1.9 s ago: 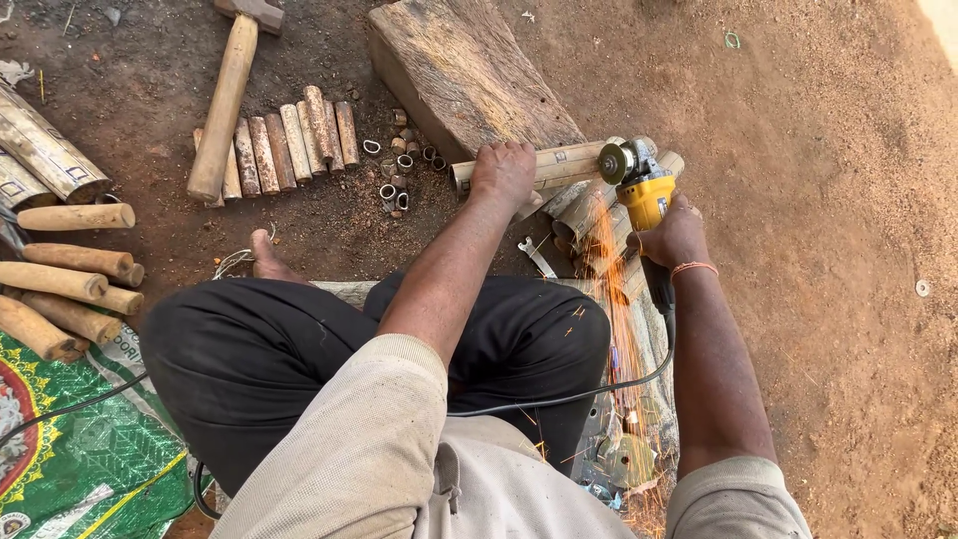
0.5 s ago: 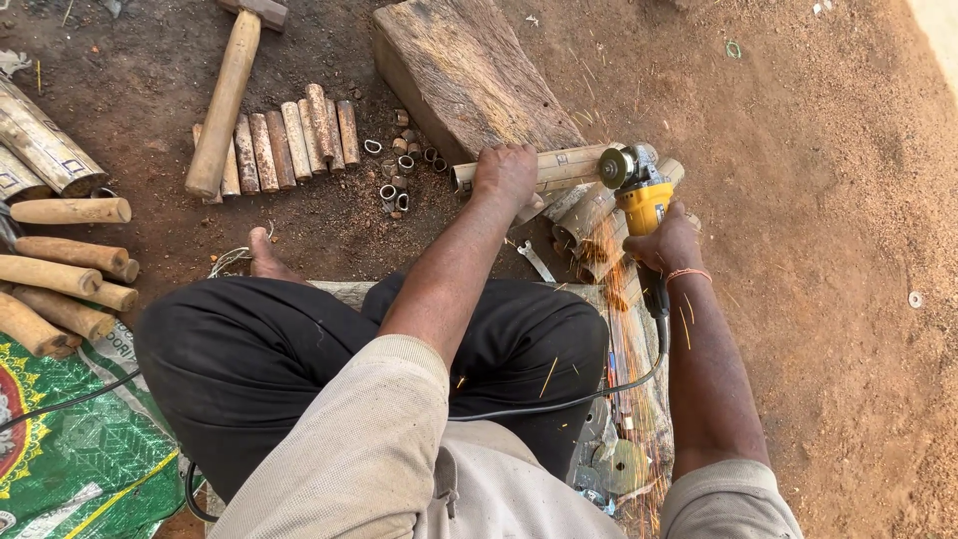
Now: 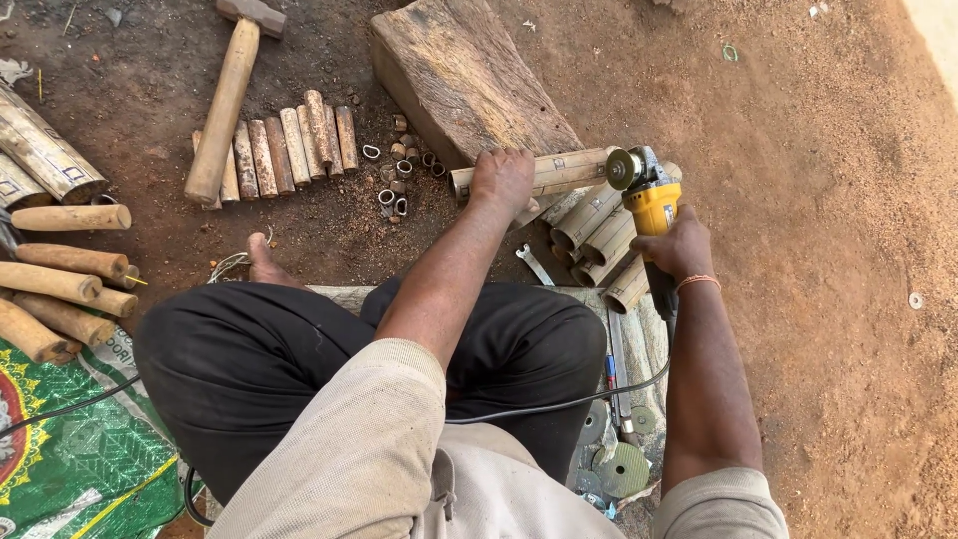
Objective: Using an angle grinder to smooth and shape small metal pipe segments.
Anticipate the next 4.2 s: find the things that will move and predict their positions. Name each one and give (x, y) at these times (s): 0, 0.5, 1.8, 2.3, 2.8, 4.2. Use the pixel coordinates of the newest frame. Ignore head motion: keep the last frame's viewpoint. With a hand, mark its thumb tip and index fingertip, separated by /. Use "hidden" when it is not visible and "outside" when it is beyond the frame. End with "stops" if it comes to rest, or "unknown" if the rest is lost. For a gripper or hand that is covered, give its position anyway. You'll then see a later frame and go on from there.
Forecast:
yellow angle grinder: (653, 210) (652, 209) (651, 208) (650, 209) (651, 211) (689, 256)
right hand: (633, 246)/(674, 217) (634, 247)/(675, 218) (633, 249)/(673, 217) (633, 249)/(677, 215) (632, 251)/(675, 215) (660, 269)/(672, 254)

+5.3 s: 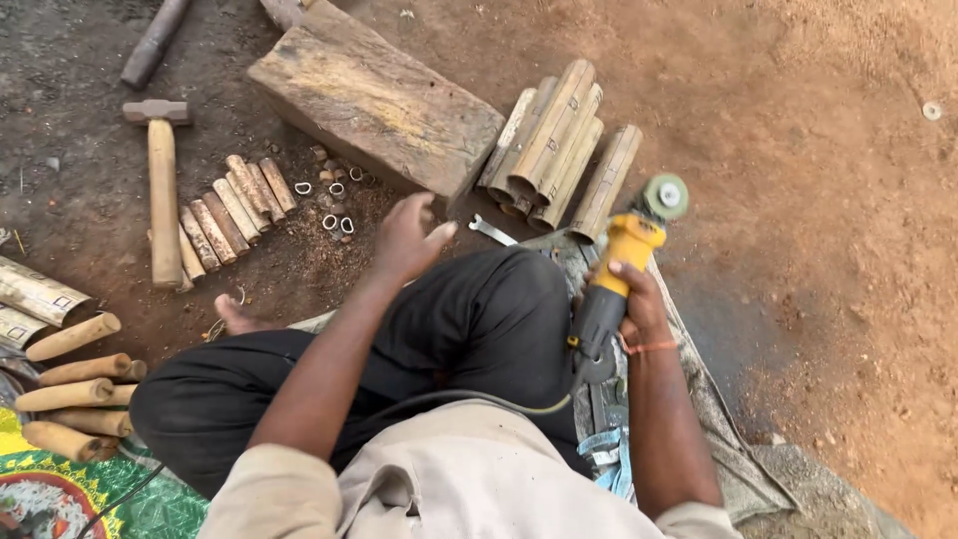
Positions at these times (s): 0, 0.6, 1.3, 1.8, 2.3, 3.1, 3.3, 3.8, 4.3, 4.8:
yellow angle grinder: (626, 258) (602, 223) hidden hidden (599, 212) (615, 248) (630, 266) (609, 247) (622, 249) (619, 251)
cream metal pipe segment with rust spots: (37, 290) (37, 290) (37, 290) (12, 266) (18, 260) (68, 277) stops
left hand: (453, 230)/(433, 200) (376, 290)/(354, 270) (175, 340)/(167, 350) (121, 261)/(40, 274) (84, 274)/(22, 274) (256, 216)/(216, 196) (421, 253)/(408, 222) (520, 228)/(524, 193) (494, 216)/(518, 187) (501, 223)/(511, 185)
right hand: (616, 270)/(607, 257) (605, 238)/(587, 220) unknown

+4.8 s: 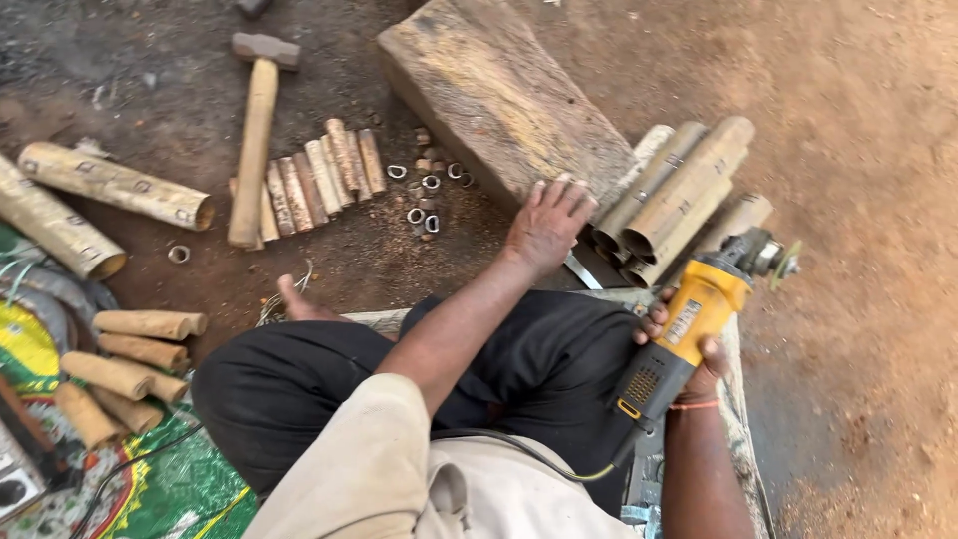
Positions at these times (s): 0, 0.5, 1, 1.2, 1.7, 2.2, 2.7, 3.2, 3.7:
yellow angle grinder: (699, 310) (710, 311) (734, 331) (741, 349) (662, 266) (551, 256) (566, 251) (606, 263) (668, 251)
tan metal pipe segment: (689, 187) (690, 160) (713, 177) (714, 200) (703, 233) stops
left hand: (569, 232)/(593, 196) (636, 237)/(645, 182) (696, 239)/(661, 215) (710, 263)/(669, 223) (601, 345)/(584, 294) (494, 307)/(490, 260) (524, 331)/(507, 293) (483, 341)/(478, 304) (401, 384)/(411, 365)
right hand: (704, 341)/(668, 291) (722, 342)/(680, 290) (735, 365)/(702, 310) (748, 378)/(717, 320) (656, 288)/(612, 261) (546, 279)/(535, 246) (576, 273)/(556, 243) (602, 275)/(578, 242) (657, 264)/(629, 238)

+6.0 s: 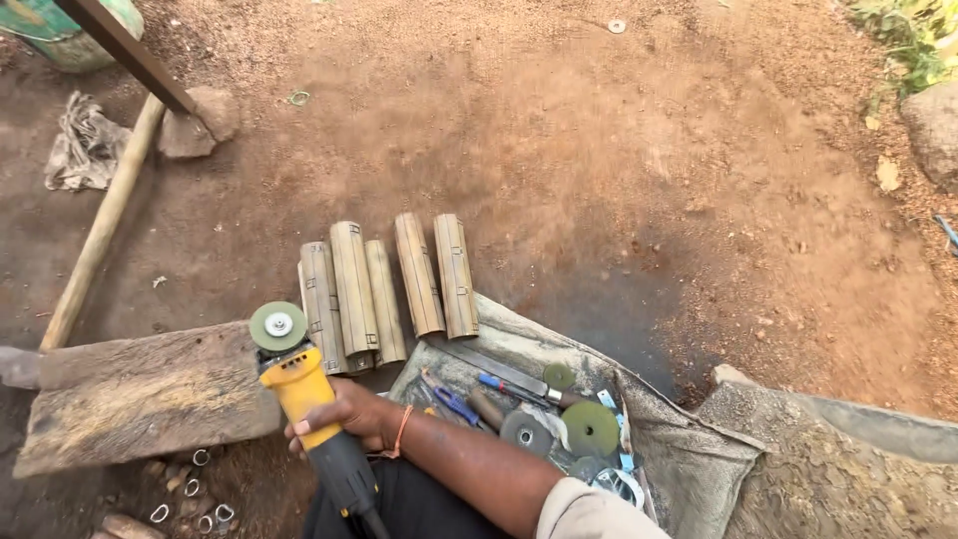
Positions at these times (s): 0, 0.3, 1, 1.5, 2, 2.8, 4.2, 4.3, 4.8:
yellow angle grinder: (307, 401) (298, 370) (322, 321) (315, 324) (315, 331) (174, 408) outside outside outside
dark green checked cloth: hidden hidden hidden hidden hidden hidden (628, 470) (663, 461) (677, 393)
right hand: (301, 420)/(287, 396) (294, 397)/(279, 374) (325, 340)/(312, 330) (318, 341)/(308, 332) (315, 346)/(306, 335) (356, 412)/(358, 360) (670, 432)/(651, 415) (660, 427)/(642, 411) (616, 454)/(601, 422)

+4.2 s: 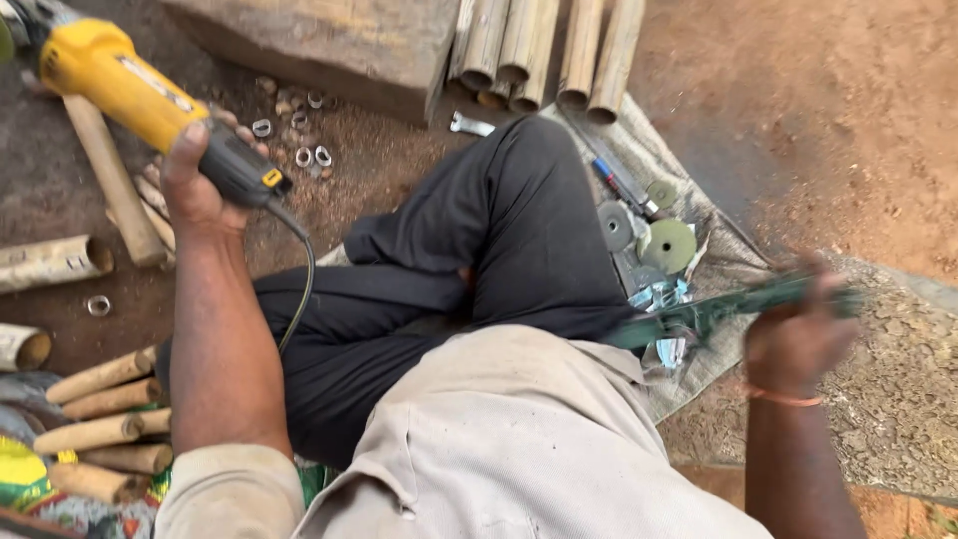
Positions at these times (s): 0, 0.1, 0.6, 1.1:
yellow angle grinder: (127, 90) (118, 89) (91, 53) (158, 68)
dark green checked cloth: (733, 304) (785, 300) (828, 248) (873, 194)
left hand: (194, 128)/(204, 103) (188, 123)/(203, 99) (181, 106)/(193, 82) (228, 113)/(226, 89)
right hand: (809, 276)/(784, 263) (806, 266)/(783, 254) (728, 288)/(719, 261) (673, 326)/(652, 290)

